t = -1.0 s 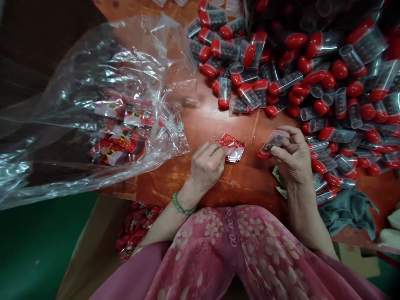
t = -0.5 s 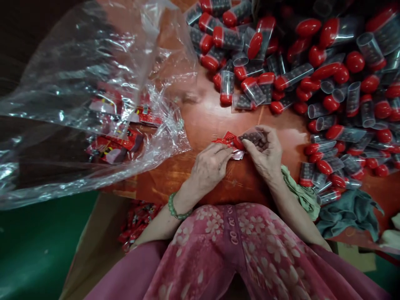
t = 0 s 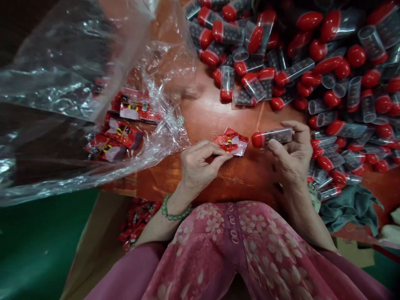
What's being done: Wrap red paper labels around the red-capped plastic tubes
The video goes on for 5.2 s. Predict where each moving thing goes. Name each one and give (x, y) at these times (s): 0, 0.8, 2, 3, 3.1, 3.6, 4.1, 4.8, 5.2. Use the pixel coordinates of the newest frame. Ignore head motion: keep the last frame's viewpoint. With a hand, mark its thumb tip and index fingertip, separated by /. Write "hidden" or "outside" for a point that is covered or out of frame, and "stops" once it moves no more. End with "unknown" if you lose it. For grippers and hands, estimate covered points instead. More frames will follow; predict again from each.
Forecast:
clear tube with red cap: (272, 137) (247, 166) (235, 170) (231, 181) (229, 183) (222, 197) hidden hidden hidden
red printed label sleeve: (225, 146) (225, 166) (219, 175) (222, 192) (222, 194) (221, 203) hidden hidden hidden
red printed label sleeve: hidden hidden hidden hidden hidden hidden (226, 145) (234, 138) (235, 139)
left hand: (232, 154)/(226, 158) (234, 168)/(229, 168) (233, 185)/(229, 181) (236, 178)/(232, 182) (235, 179)/(232, 184) (233, 187)/(233, 194) (130, 227)/(123, 227) (229, 153)/(239, 146) (236, 149)/(235, 146)
right hand: (267, 141)/(280, 126) (248, 172)/(241, 166) (235, 176)/(236, 165) (226, 190)/(228, 158) (227, 190)/(226, 161) (225, 194)/(218, 176) (237, 160)/(234, 147) (236, 155)/(237, 157) (238, 99)/(250, 85)

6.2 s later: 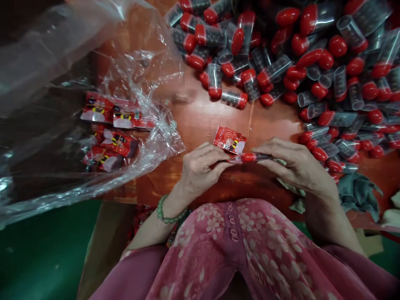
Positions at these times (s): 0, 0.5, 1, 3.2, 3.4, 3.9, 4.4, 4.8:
clear tube with red cap: (258, 157) (244, 162) (238, 169) (214, 150) (212, 155) (219, 157) (215, 160) (216, 168)
red printed label sleeve: (231, 160) (229, 165) (225, 170) (191, 136) (188, 140) (199, 140) (195, 146) (199, 148)
left hand: (234, 162)/(230, 162) (234, 168)/(235, 162) (235, 177)/(230, 179) (208, 151)/(214, 150) (200, 150)/(205, 146) (212, 153)/(213, 147) (210, 159)/(213, 153) (211, 172)/(217, 168)
right hand: (260, 163)/(247, 156) (248, 167)/(231, 162) (239, 173)/(228, 168) (214, 164)/(213, 143) (212, 165)/(208, 147) (211, 165)/(214, 156) (209, 170)/(210, 162) (210, 179)/(210, 175)

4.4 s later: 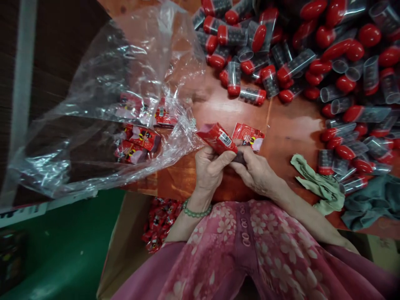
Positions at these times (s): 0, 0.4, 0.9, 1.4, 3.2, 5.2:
clear tube with red cap: (235, 153) (238, 159) (236, 170) (228, 159) (220, 152) hidden
red printed label sleeve: (217, 138) (222, 142) (220, 153) (214, 144) (206, 139) hidden
light green cloth: (318, 186) (318, 186) (318, 186) (318, 186) (318, 186) (307, 167)
left hand: (235, 150)/(234, 146) (235, 162)/(238, 161) (232, 171)/(238, 168) (223, 152)/(233, 152) (213, 147)/(219, 146) (211, 190)/(216, 175)
right hand: (229, 164)/(229, 156) (232, 170)/(231, 168) (235, 180)/(231, 180) (229, 162)/(229, 168) (218, 162)/(218, 159) (305, 173)/(304, 160)

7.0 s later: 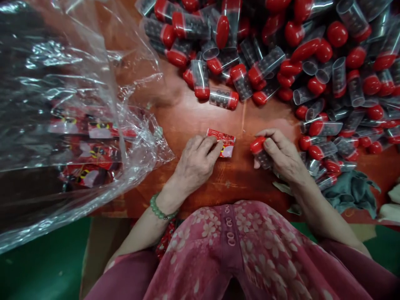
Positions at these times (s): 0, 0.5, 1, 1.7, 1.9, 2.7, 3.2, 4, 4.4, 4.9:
clear tube with red cap: (262, 153) (240, 147) (254, 147) (237, 175) (250, 174) (227, 178) (232, 185) (225, 184) (218, 170) (209, 167)
red printed label sleeve: (221, 143) (219, 143) (212, 149) (215, 179) (219, 180) (213, 181) (211, 189) (202, 192) (184, 173) (177, 156)
left hand: (214, 152)/(224, 144) (221, 153)/(219, 148) (212, 150)/(211, 152) (218, 177)/(217, 179) (222, 182)/(219, 180) (223, 185)/(215, 188) (225, 196)/(213, 201) (213, 184)/(215, 181) (193, 186)/(203, 187) (193, 163)/(201, 165)
right hand: (263, 140)/(256, 138) (236, 152)/(230, 136) (246, 152)/(244, 136) (245, 184)/(227, 176) (252, 184)/(239, 173) (237, 186)/(219, 180) (232, 190)/(219, 182) (223, 189)/(211, 181) (212, 174)/(207, 164) (213, 174)/(204, 157)

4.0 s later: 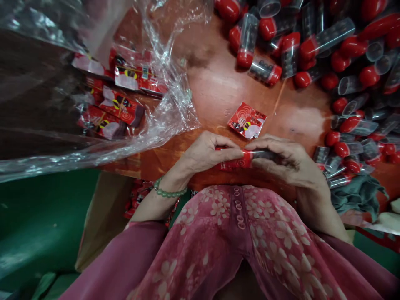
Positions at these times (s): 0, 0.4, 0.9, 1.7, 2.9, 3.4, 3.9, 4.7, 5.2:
clear tube with red cap: (258, 157) (252, 142) (242, 138) (249, 133) (238, 141) (222, 159) (124, 205) hidden hidden
red printed label sleeve: (231, 162) (223, 136) (215, 119) (225, 114) (224, 133) (222, 160) (124, 205) hidden hidden
clear tube with red cap: (265, 71) (265, 71) (265, 71) (265, 71) (265, 71) (265, 71) (265, 71) (262, 69) (287, 43)
left hand: (245, 155)/(241, 156) (232, 150)/(232, 157) (232, 129)/(232, 135) (250, 136)/(241, 141) (245, 144)/(246, 136) (242, 177)/(242, 162) (126, 203)/(111, 193) (242, 124)/(245, 125) (248, 121)/(244, 128)
right hand: (253, 163)/(242, 152) (244, 146)/(240, 135) (244, 146)/(238, 128) (247, 143)/(248, 126) (236, 155)/(247, 141) (226, 183)/(234, 172) (245, 144)/(245, 127) (261, 80)/(262, 69) (281, 71)/(278, 50)

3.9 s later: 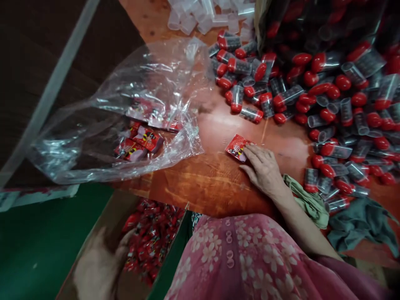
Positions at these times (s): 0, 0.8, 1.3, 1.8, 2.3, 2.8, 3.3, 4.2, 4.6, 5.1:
clear tube with red cap: (251, 113) (249, 111) (263, 97) (285, 147) (263, 162) (261, 164) (253, 163) (246, 166) (243, 170) (243, 172)
red printed label sleeve: (239, 148) (243, 148) (242, 146) (237, 155) (236, 165) (237, 172) (233, 171) (231, 175) (230, 177) (233, 177)
left hand: (133, 220)/(123, 210) (236, 149)/(240, 150) (240, 147)/(238, 152) (246, 160)/(240, 159) (246, 167)/(242, 168) (244, 175)/(240, 175) (244, 174)/(243, 177) unknown
right hand: (241, 166)/(239, 152) (249, 119)/(249, 112) (262, 113)/(258, 102) (283, 155)/(298, 141) (270, 167)/(263, 161) (265, 168)/(259, 162) (254, 167)/(249, 164) (248, 168)/(246, 161) (246, 173)/(243, 168) (244, 178)/(239, 173)

